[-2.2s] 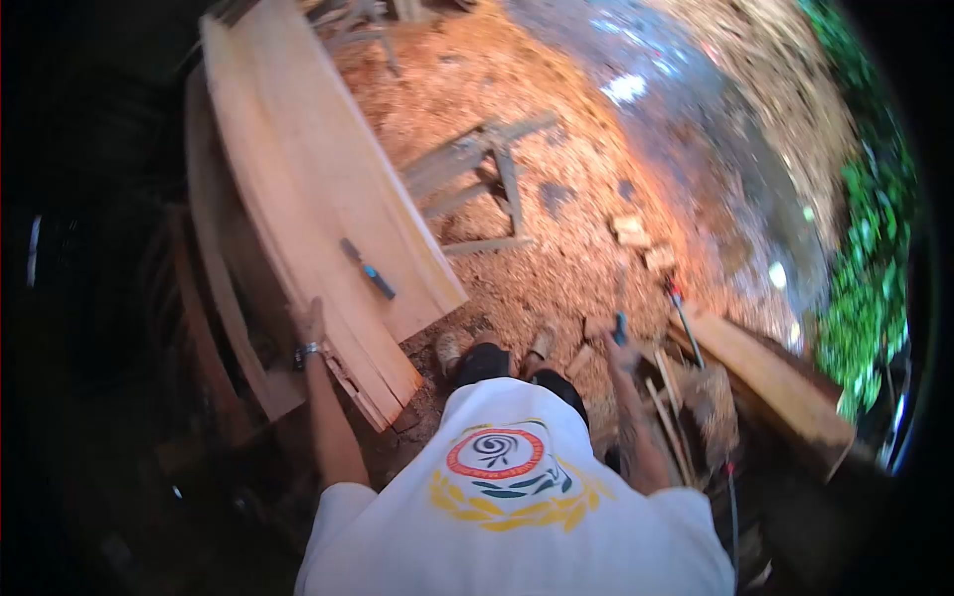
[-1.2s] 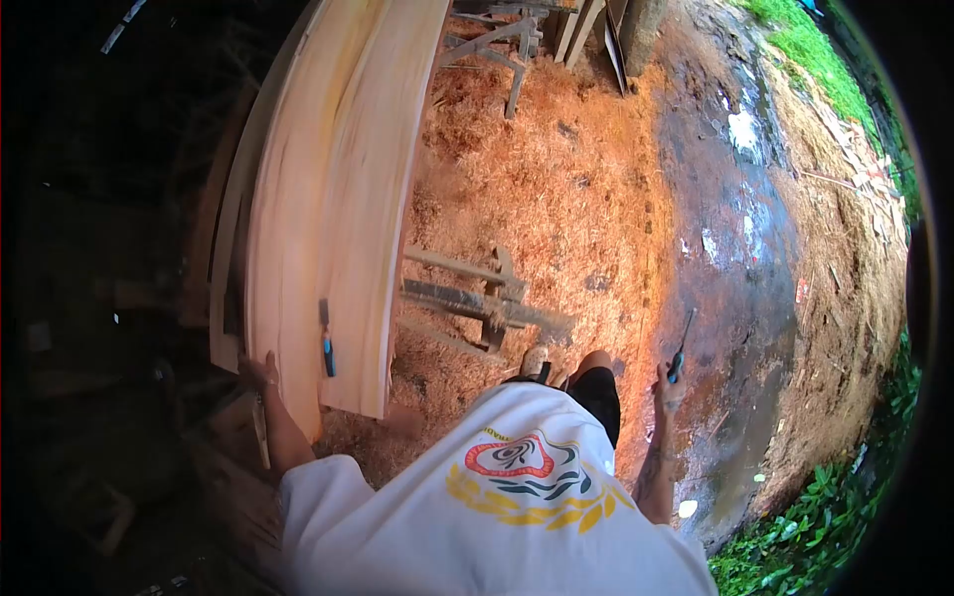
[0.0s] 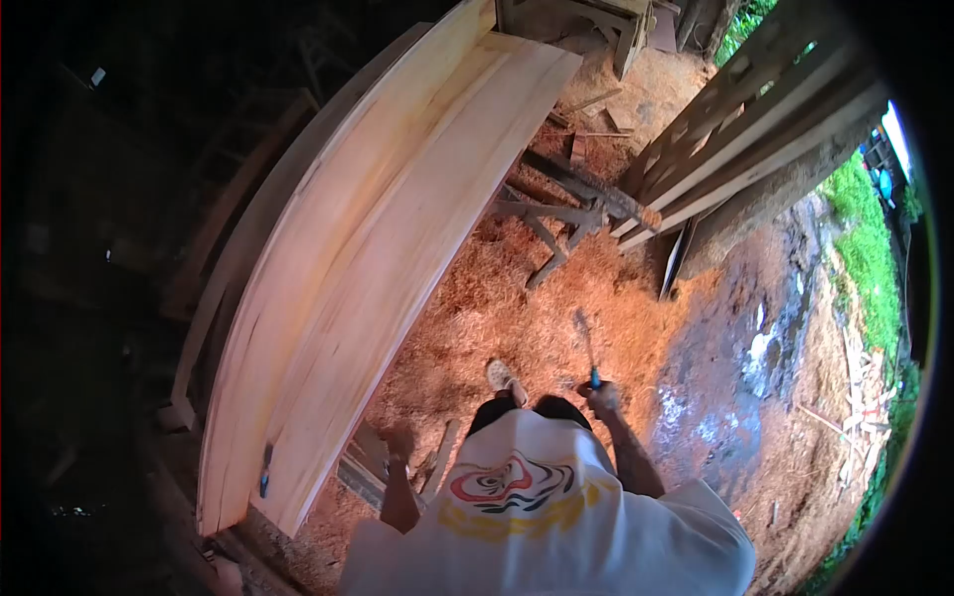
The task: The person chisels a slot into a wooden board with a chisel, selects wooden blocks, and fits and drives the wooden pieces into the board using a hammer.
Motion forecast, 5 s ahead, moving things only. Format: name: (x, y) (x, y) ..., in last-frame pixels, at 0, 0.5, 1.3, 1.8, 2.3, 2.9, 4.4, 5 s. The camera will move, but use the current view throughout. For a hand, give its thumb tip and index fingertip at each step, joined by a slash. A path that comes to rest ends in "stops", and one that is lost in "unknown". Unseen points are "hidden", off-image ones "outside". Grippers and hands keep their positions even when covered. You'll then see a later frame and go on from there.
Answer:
narrow chisel with blue and black handle: (593, 372) (450, 167) (369, 104) (376, 110) (387, 108) (381, 122) (391, 128) (391, 125)
long wooden board with mortise slots: (320, 209) (320, 209) (376, 144) (385, 138) (390, 147) (367, 207) (389, 193) (391, 202)
left hand: (408, 428)/(406, 420) (323, 220)/(313, 202) (314, 212)/(313, 185) (312, 215)/(305, 217) (312, 209)/(312, 200) (274, 299)/(267, 290) (284, 319)/(282, 317) (278, 307)/(275, 300)
right hand: (582, 386)/(583, 390) (458, 180)/(454, 172) (381, 97)/(371, 97) (390, 102)/(384, 99) (402, 99)/(394, 99) (389, 121)/(373, 114) (395, 121)/(379, 121) (395, 113)/(385, 109)

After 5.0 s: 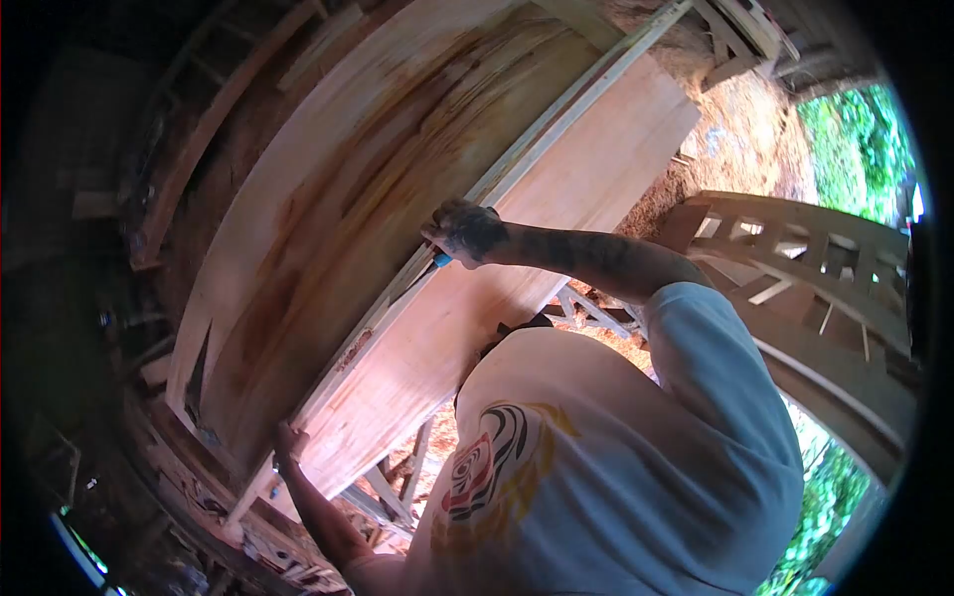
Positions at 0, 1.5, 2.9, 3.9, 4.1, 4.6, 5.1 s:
narrow chisel with blue and black handle: (440, 261) (450, 270) (566, 242) (566, 223) (564, 205) (552, 263) (465, 350)
long wooden board with mortise slots: (413, 280) (442, 295) (508, 303) (492, 268) (474, 253) (426, 284) (266, 472)
left hand: (298, 433)/(289, 415) (300, 430)/(293, 424) (300, 433)/(294, 420) (303, 432)/(295, 419) (303, 433)/(294, 422) (316, 425)/(292, 413) (417, 482)/(400, 470)
right hand: (451, 250)/(436, 235) (460, 261)/(439, 246) (647, 158)/(636, 154) (572, 184)/(582, 183) (559, 201)/(573, 192) (544, 247)/(545, 237) (469, 381)/(461, 365)

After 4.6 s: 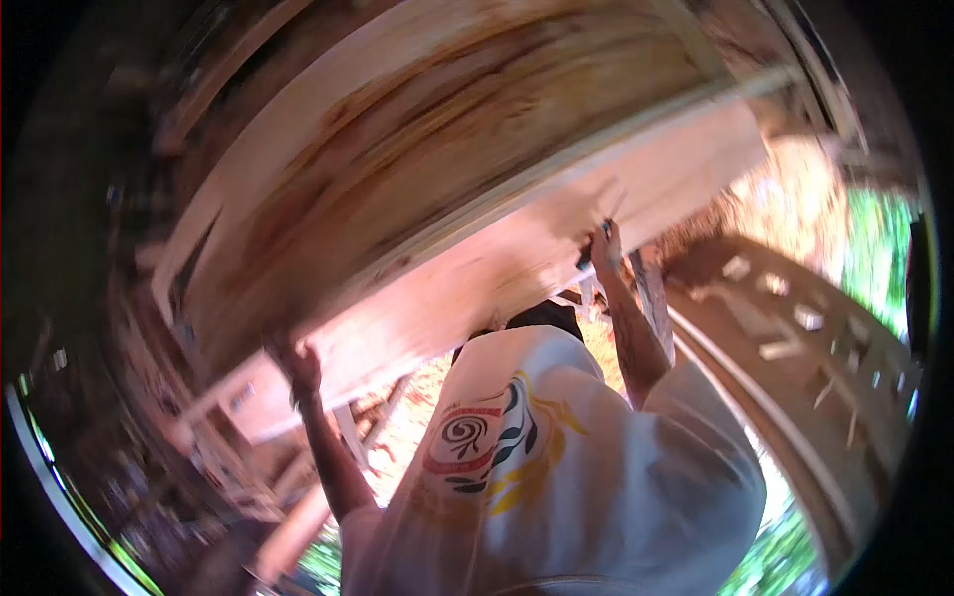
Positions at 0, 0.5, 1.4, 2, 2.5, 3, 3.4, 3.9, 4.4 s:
narrow chisel with blue and black handle: (593, 246) (483, 307) (329, 493) (294, 512) (260, 501) (186, 484) (169, 451) (182, 436) (181, 446)
long wooden board with mortise slots: (455, 231) (173, 427) stops
left hand: (305, 344)/(282, 323) (394, 433)/(379, 415) (440, 534)/(445, 530) (401, 545)/(405, 542) (322, 535)/(323, 532) (246, 484)/(247, 483) (200, 438)/(201, 434) (176, 413)/(179, 410) (187, 417)/(189, 413)
right hand: (596, 226)/(598, 216) (481, 339)/(477, 320) (328, 512)/(323, 507) (290, 527)/(284, 524) (254, 508)/(251, 504) (177, 496)/(180, 495) (155, 458)/(159, 459) (158, 445)/(160, 444) (152, 453)/(154, 451)

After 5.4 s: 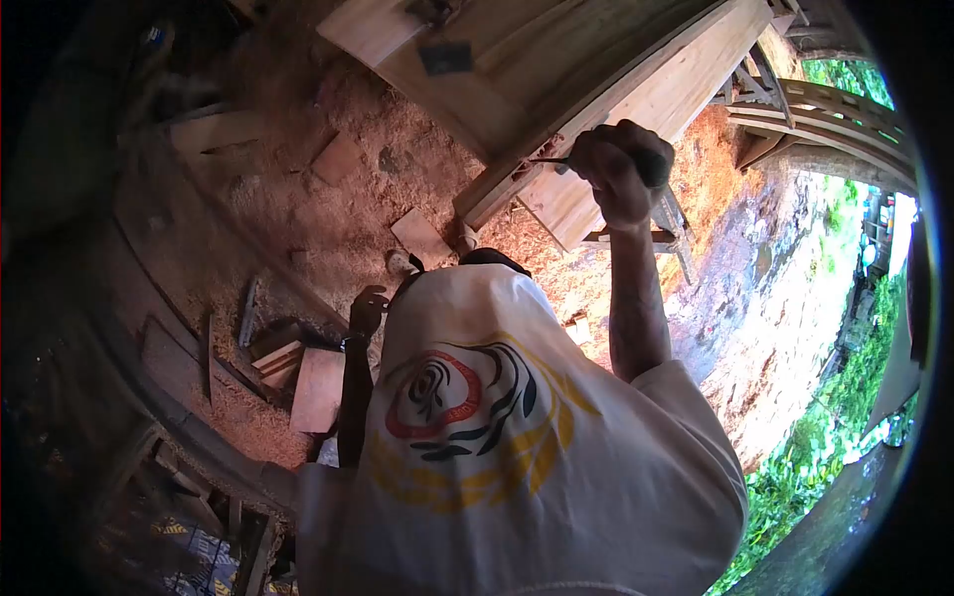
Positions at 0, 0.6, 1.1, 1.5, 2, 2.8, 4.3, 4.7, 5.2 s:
narrow chisel with blue and black handle: (584, 162) (575, 160) (580, 151) (574, 153) (593, 156) (599, 129) (608, 153) (605, 144) (612, 130)
left hand: (381, 296)/(385, 288) (381, 312)/(383, 301) (378, 311)/(381, 303) (371, 318)/(378, 311) (374, 299)/(379, 292) (492, 220)/(493, 180) (512, 207)/(494, 174) stops
right hand: (586, 152)/(575, 154) (582, 142)/(579, 158) (574, 138)/(570, 158) (575, 133)/(571, 151) (597, 131)/(591, 149) (590, 99)/(588, 118) (663, 131)/(646, 160) (658, 115)/(640, 144) (631, 88)/(620, 108)

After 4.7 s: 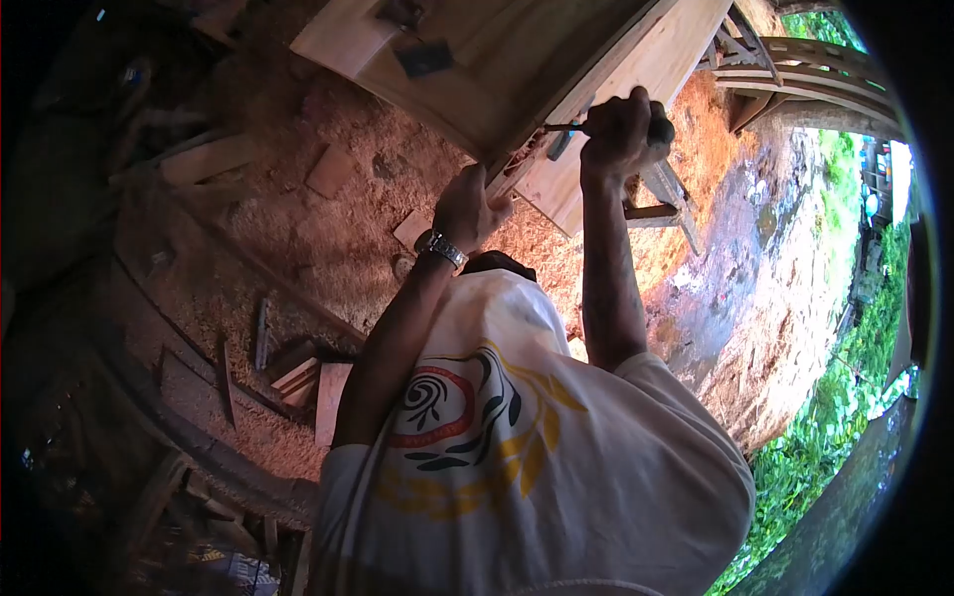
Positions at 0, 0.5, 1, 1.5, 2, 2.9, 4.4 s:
narrow chisel with blue and black handle: (592, 128) (597, 112) (585, 106) (582, 113) (576, 144) (577, 132) (565, 138)
right hand: (642, 92)/(627, 124) (611, 67)/(603, 88) (574, 87)/(571, 106) (575, 80)/(571, 104) (568, 105)/(564, 130) (562, 103)/(558, 121) (549, 122)/(547, 134)

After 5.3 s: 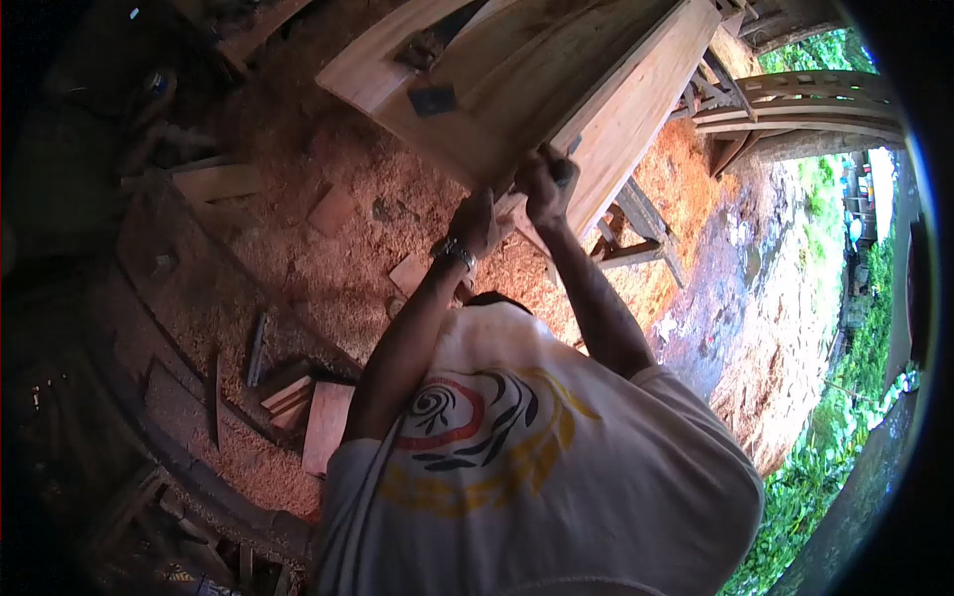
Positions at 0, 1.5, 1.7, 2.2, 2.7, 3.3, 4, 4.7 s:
narrow chisel with blue and black handle: (540, 177) (600, 279) (603, 274) (596, 196) (561, 173) stops
left hand: (510, 217)/(492, 191) (530, 188)/(538, 174) (530, 191)/(538, 169) (534, 180)/(534, 163) (472, 127)/(456, 127) (402, 375)/(402, 373) (297, 406)/(280, 410) (318, 381)/(309, 373)
right hand: (531, 154)/(527, 159) (588, 273)/(587, 280) (591, 266)/(592, 272) (582, 197)/(593, 191) (572, 164)/(576, 162) (551, 226)/(555, 223) (543, 288)/(553, 291) (570, 301)/(577, 307)

